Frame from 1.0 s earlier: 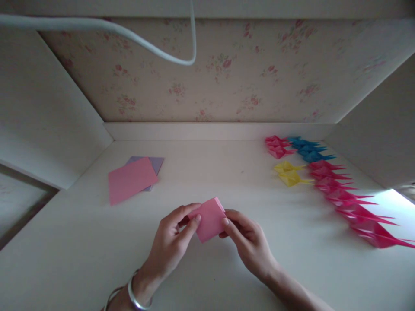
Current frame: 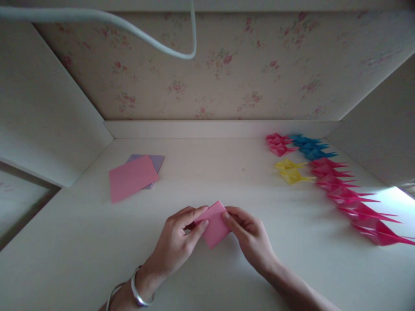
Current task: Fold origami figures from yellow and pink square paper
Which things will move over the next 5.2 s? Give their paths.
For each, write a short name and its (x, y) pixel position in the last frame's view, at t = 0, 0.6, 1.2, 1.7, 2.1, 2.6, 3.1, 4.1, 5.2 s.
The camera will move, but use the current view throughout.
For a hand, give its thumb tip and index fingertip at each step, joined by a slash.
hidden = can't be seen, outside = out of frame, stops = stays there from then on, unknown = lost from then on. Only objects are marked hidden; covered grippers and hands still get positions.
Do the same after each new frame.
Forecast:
folded pink origami paper: (215, 225) (221, 234) (221, 232) (220, 223) (219, 220) (218, 220) (215, 222) (209, 213) (210, 210)
left hand: (207, 222)/(212, 209) (210, 227)/(220, 215) (209, 222)/(216, 214) (215, 227)/(218, 216) (209, 221)/(207, 200) (208, 220)/(212, 214) (221, 231)/(217, 222) (221, 229)/(224, 238) (211, 220)/(216, 244)
right hand: (223, 214)/(215, 213) (224, 213)/(219, 223) (226, 211)/(221, 220) (230, 206)/(224, 214) (232, 204)/(227, 213) (229, 205)/(225, 212) (228, 212)/(225, 218) (227, 210)/(225, 219) (228, 212)/(227, 222)

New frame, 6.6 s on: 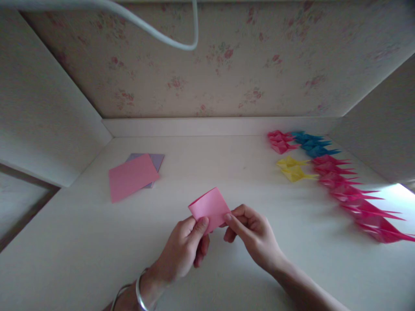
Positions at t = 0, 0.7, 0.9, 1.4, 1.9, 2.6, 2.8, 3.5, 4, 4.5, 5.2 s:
folded pink origami paper: (209, 210) (204, 219) (215, 201) (214, 204) (216, 205) (220, 212) (220, 212) (206, 203) (209, 214) (208, 207) (212, 210)
left hand: (208, 216)/(208, 242) (191, 203)/(195, 221) (207, 217)/(195, 195) (208, 220)/(204, 195) (209, 221)/(206, 197) (214, 224)/(212, 199) (212, 222)/(212, 201) (194, 206)/(194, 210) (204, 213)/(204, 221) (212, 220)/(216, 223) (217, 227)/(218, 233)
right hand: (227, 214)/(227, 223) (216, 228)/(221, 239) (224, 214)/(228, 224) (222, 222)/(222, 228) (223, 222)/(217, 216) (236, 216)/(231, 193) (238, 213)/(233, 192) (229, 227)/(222, 216) (226, 241)/(217, 230) (227, 221)/(223, 218) (229, 211)/(231, 210)

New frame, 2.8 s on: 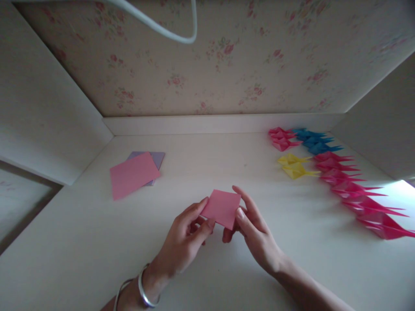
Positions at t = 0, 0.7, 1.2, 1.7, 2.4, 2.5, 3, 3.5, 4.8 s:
folded pink origami paper: (221, 209) (207, 200) (210, 211) (209, 204) (213, 207) (213, 207) (212, 210) (212, 209) (207, 201)
left hand: (213, 219)/(212, 199) (195, 203)/(195, 207) (205, 210)/(205, 218) (213, 217)/(217, 220) (217, 224)/(219, 230) (217, 223)/(219, 230) (217, 224)/(217, 232) (221, 221)/(223, 225) (212, 213)/(213, 225)
right hand: (238, 210)/(233, 189) (229, 224)/(223, 213) (227, 237)/(218, 226) (228, 218)/(224, 215) (230, 208)/(232, 207) (230, 208)/(232, 208) (228, 208)/(232, 209) (228, 207)/(232, 209) (255, 188)/(240, 186)

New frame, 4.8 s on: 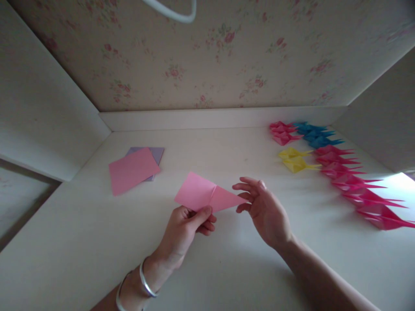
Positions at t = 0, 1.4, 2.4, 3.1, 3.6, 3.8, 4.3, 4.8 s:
folded pink origami paper: (208, 195) (217, 217) (222, 200) (222, 200) (222, 200) (221, 200) (221, 206) (222, 202)
left hand: (213, 207)/(214, 218) (210, 203)/(213, 201) (211, 211)/(209, 199) (216, 221)/(220, 213) (218, 213)/(212, 197) (220, 213)/(220, 212) (226, 220)/(225, 230) (222, 216)/(221, 226)
right hand: (257, 182)/(241, 179) (236, 223)/(218, 227) (235, 202)/(233, 209) (237, 202)/(237, 209) (237, 202)/(243, 201) (236, 203)/(242, 200) (236, 203)/(243, 200) (221, 214)/(219, 235)

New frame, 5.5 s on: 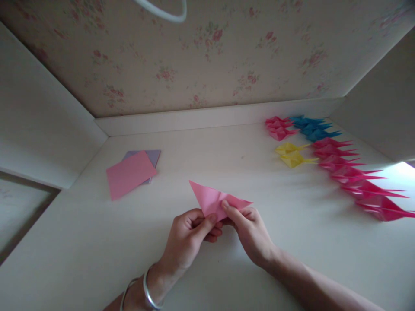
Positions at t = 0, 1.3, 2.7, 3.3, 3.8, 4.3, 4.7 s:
folded pink origami paper: (217, 202) (228, 223) (215, 207) (215, 209) (213, 215) (220, 222) (224, 226)
left hand: (217, 214)/(219, 225) (218, 224)/(219, 234) (213, 219)/(215, 196) (219, 221)/(215, 195) (214, 221)/(207, 191) (210, 205)/(209, 200) (209, 205)/(211, 204)
right hand: (221, 202)/(219, 226) (238, 211)/(219, 211) unknown

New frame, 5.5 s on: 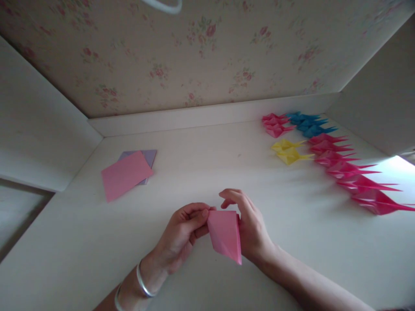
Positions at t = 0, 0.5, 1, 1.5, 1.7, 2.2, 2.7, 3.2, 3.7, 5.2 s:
folded pink origami paper: (225, 233) (214, 225) (214, 221) (212, 218) (215, 208) (214, 211) (212, 211) (209, 214) (211, 216) (209, 210)
left hand: (210, 212)/(210, 207) (201, 205)/(199, 200) (207, 208)/(210, 205) (199, 204)/(200, 199) (201, 213)/(202, 197) (196, 212)/(203, 205) (194, 211)/(200, 202) (189, 203)/(200, 203) (190, 210)/(198, 205) (204, 221)/(206, 203)
right hand: (225, 214)/(221, 199) (230, 199)/(217, 196) (218, 205)/(215, 216) (221, 201)/(218, 211) (226, 194)/(223, 196) (231, 206)/(221, 196) (229, 213)/(219, 195) (228, 210)/(216, 198) (229, 227)/(216, 204) (229, 216)/(217, 211)

